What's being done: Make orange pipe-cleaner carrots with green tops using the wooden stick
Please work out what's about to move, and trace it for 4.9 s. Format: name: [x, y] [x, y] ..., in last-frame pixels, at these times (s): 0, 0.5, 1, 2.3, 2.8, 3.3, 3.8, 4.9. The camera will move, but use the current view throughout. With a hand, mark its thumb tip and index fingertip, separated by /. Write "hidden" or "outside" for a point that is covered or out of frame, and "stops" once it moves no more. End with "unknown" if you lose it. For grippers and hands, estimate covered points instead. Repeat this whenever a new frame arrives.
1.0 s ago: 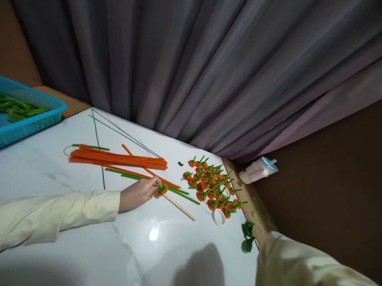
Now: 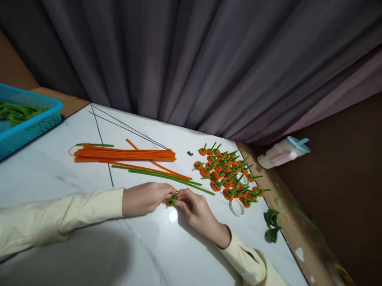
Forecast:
orange pipe-cleaner carrot with green top: [171, 200] [173, 204] [175, 207] [176, 201] [175, 200] [175, 199] [177, 194] [171, 196]
wooden stick: [176, 190] [176, 190] [176, 190] [176, 190] [176, 190] hidden hidden [178, 216]
left hand: [166, 195]/[172, 201] [170, 198]/[170, 207] [170, 204]/[168, 211] [174, 205]/[174, 206] [174, 204]/[174, 203] [173, 204]/[173, 202] [175, 198]/[172, 193] [175, 193]/[176, 190]
right hand: [179, 201]/[177, 201] [184, 204]/[177, 206] [189, 211]/[177, 210] [177, 197]/[180, 202] [177, 194]/[180, 202] [178, 198]/[180, 201] [180, 190]/[183, 196] [177, 198]/[181, 197]

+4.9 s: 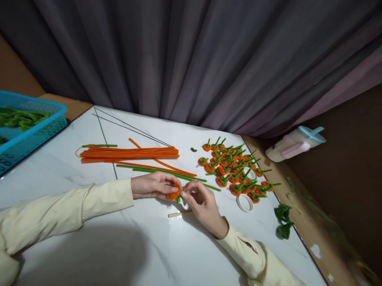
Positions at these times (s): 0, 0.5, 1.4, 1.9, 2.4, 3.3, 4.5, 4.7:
orange pipe-cleaner carrot with green top: [174, 193] [176, 194] [179, 197] [183, 214] [183, 217] [174, 220] [174, 200] [176, 198]
wooden stick: [182, 213] [180, 216] [182, 210] [189, 236] [194, 234] stops
left hand: [178, 190]/[180, 187] [180, 190]/[179, 188] [180, 196]/[180, 195] [178, 222]/[180, 225] [179, 220]/[181, 223] [179, 226]/[179, 223] [181, 196]/[179, 199] [181, 193]/[181, 196]
right hand: [181, 195]/[185, 194] [178, 199]/[181, 195] [189, 196]/[188, 185] [186, 207]/[190, 221] [188, 212]/[194, 229] [181, 226]/[186, 231] [182, 204]/[185, 211] [186, 200]/[186, 207]

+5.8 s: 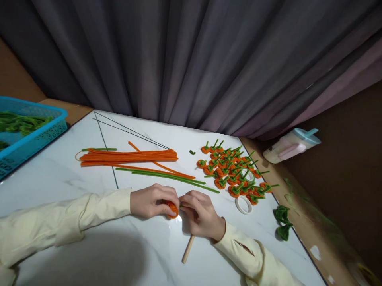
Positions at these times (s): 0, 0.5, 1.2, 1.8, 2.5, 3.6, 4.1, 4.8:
orange pipe-cleaner carrot with green top: [173, 210] [176, 206] [173, 198] [174, 197] [183, 186] [179, 196] stops
left hand: [175, 212]/[176, 216] [182, 200]/[181, 204] [177, 193]/[178, 195] [179, 192]/[178, 196] [180, 185]/[183, 181] [178, 192]/[175, 198] [178, 197]/[173, 199] [177, 198]/[174, 203]
right hand: [187, 208]/[179, 203] [187, 218]/[180, 218] [185, 202]/[182, 204] [184, 205]/[181, 204] [186, 197]/[190, 210] [184, 194]/[181, 199] [184, 195]/[181, 200] [184, 193]/[184, 201]

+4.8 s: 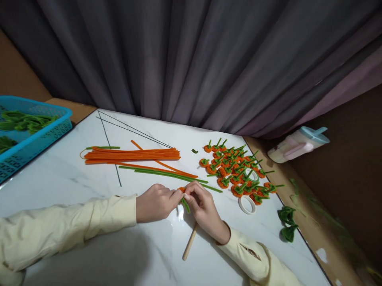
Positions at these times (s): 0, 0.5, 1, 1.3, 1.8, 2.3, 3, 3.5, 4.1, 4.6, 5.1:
left hand: [179, 197]/[176, 201] [178, 196]/[173, 202] [179, 199]/[174, 206] [178, 200]/[176, 207] [178, 200]/[178, 207] [179, 196]/[176, 204] [176, 189]/[175, 197] [182, 184]/[183, 178] [186, 189]/[180, 195] [186, 188]/[185, 197] [186, 191]/[185, 200]
right hand: [186, 192]/[187, 200] [187, 190]/[186, 198] [187, 195]/[182, 201] [188, 197]/[183, 202] [189, 202]/[186, 205] [190, 196]/[187, 203] [187, 193]/[184, 186] [191, 188]/[188, 178] [177, 203]/[180, 192] [182, 196]/[183, 182] [181, 199]/[182, 187]

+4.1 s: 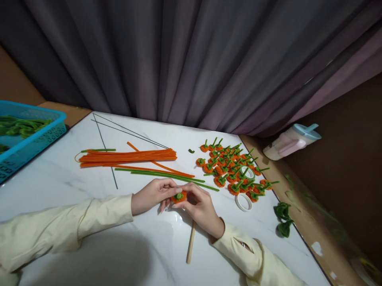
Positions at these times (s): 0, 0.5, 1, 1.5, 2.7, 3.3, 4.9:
orange pipe-cleaner carrot with green top: [180, 197] [184, 190] [183, 193] [181, 196] [181, 193] [180, 200] [181, 193]
left hand: [182, 189]/[177, 195] [182, 188]/[182, 197] [182, 191]/[182, 200] [182, 192]/[183, 196] [179, 195]/[187, 179] [181, 190]/[186, 180] unknown
right hand: [174, 203]/[176, 192] [179, 196]/[179, 182] [178, 199]/[179, 187] [179, 201]/[176, 180] [179, 200]/[179, 183] [174, 213]/[175, 187] [180, 189]/[177, 192]

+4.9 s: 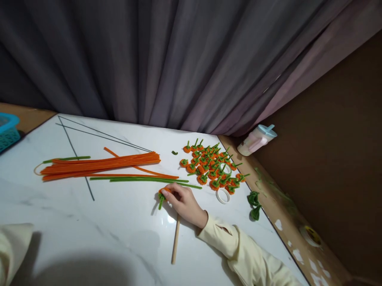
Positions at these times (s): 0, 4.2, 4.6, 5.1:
bunch of dark green pipe-cleaner leaves: [254, 206] hidden outside hidden

